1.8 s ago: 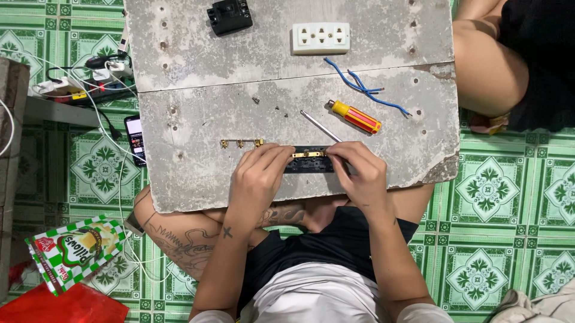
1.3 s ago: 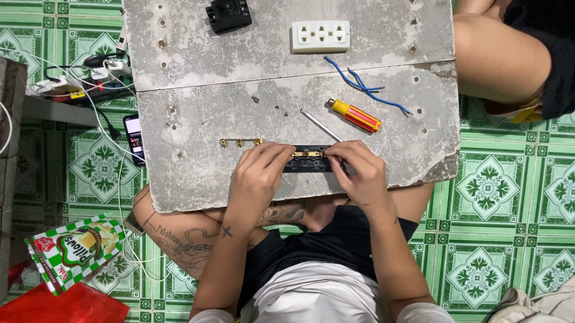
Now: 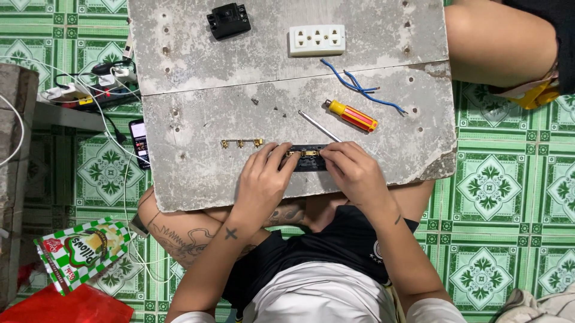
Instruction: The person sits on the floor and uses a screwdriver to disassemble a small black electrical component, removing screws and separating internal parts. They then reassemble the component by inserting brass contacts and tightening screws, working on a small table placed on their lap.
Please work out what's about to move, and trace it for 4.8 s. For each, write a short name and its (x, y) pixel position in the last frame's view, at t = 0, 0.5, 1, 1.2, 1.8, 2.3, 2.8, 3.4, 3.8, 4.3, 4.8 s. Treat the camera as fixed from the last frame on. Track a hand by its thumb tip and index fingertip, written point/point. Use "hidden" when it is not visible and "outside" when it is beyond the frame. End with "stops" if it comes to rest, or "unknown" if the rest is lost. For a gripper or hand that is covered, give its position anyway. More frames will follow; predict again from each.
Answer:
brass contact strip: (305, 153) (305, 153) (306, 154) (306, 154) (305, 152) (313, 149) (318, 146) (320, 143) (320, 143) (320, 147) (311, 155)
left hand: (290, 160)/(297, 155) (290, 163)/(297, 154) (294, 165)/(297, 154) (294, 168)/(297, 153) (295, 167)/(297, 152) (319, 156)/(318, 142) (322, 150)/(324, 142) (324, 145)/(323, 140) (324, 148)/(322, 143) (324, 152)/(321, 143) (318, 159)/(318, 151)
right hand: (327, 152)/(323, 155) (326, 154)/(322, 155) (330, 154)/(322, 154) (335, 154)/(326, 154) (328, 152)/(325, 152) (335, 151)/(333, 142) (331, 152)/(330, 146) (330, 142)/(327, 141) (330, 143)/(326, 143) (330, 142)/(325, 142) (335, 149)/(332, 145)

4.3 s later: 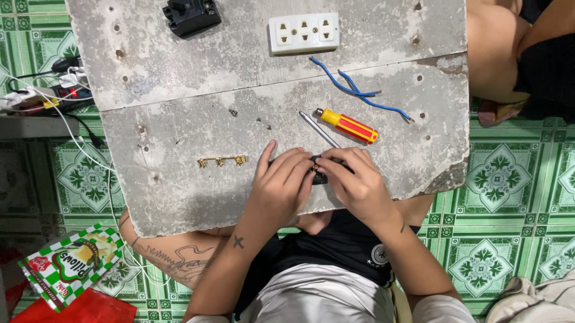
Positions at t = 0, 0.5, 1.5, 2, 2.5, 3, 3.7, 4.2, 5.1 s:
brass contact strip: (311, 168) (300, 184) (302, 284) (299, 295) (295, 286) (290, 283) (286, 278) (282, 264) (281, 260)
left hand: (316, 172)/(313, 162) (308, 189)/(308, 178) (305, 292)/(305, 298) (295, 303)/(299, 303) (291, 296)/(296, 300) (277, 296)/(289, 298) (278, 292)/(285, 298) (281, 289)/(279, 284) (295, 255)/(280, 243)
right hand: (323, 163)/(317, 162) (327, 176)/(324, 171) (315, 279)/(315, 272) (306, 293)/(305, 287) (305, 290)/(303, 282) (298, 280)/(298, 274) (295, 270)/(298, 266) (294, 253)/(294, 248) (297, 284)/(297, 279)

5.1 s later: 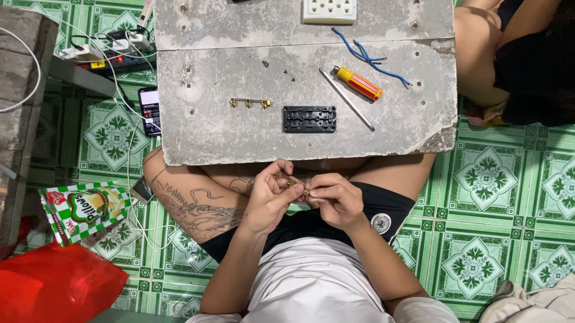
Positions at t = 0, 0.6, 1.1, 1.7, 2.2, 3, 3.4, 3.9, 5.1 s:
brass contact strip: (293, 182) (281, 195) (281, 184) (314, 130) (312, 110) (312, 111) (315, 111) (319, 108) (319, 105)
left hand: (304, 186)/(292, 176) (301, 188)/(280, 196) (295, 182)/(279, 181) (301, 134)/(299, 129) (295, 111)/(300, 109) (297, 113)/(302, 108) (315, 115)/(316, 112) (316, 113)/(317, 109) (320, 113)/(320, 107)
right hand: (307, 193)/(307, 192) (302, 192)/(309, 189) (302, 185)/(306, 184) (331, 127)/(331, 127) (331, 107)/(328, 109) (331, 109)/(328, 110) (333, 110)/(328, 111) (335, 105)/(328, 106) (332, 105)/(328, 102)

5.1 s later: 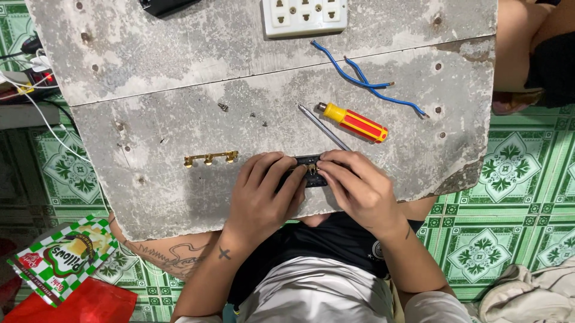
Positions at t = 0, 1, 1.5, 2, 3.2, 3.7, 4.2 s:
brass contact strip: (304, 168) (304, 168) (306, 172) (307, 183) (314, 191) (293, 191) (292, 186)
left hand: (306, 177)/(306, 168) (303, 180)/(305, 165) (307, 180)/(308, 163) (312, 185)/(311, 177) (313, 194)/(314, 184) (272, 196)/(275, 187) (268, 190)/(272, 186)
right hand: (321, 166)/(316, 164) (319, 164)/(317, 163) (321, 170)/(319, 169) (319, 183)/(318, 182) (320, 193)/(321, 187) (318, 188)/(319, 187) (319, 184)/(316, 185)

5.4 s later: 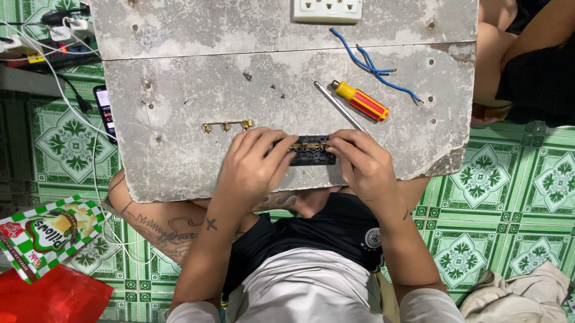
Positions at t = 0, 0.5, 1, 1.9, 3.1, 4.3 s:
left hand: (294, 153)/(296, 142) (309, 151)/(309, 140) (316, 161)/(327, 144) (329, 149)/(324, 145) (330, 156)/(325, 149) (289, 156)/(292, 147)
right hand: (330, 143)/(328, 144) (329, 143)/(327, 144) (340, 144)/(331, 145) (327, 164)/(334, 134) (321, 169)/(331, 138) (322, 167)/(326, 147)

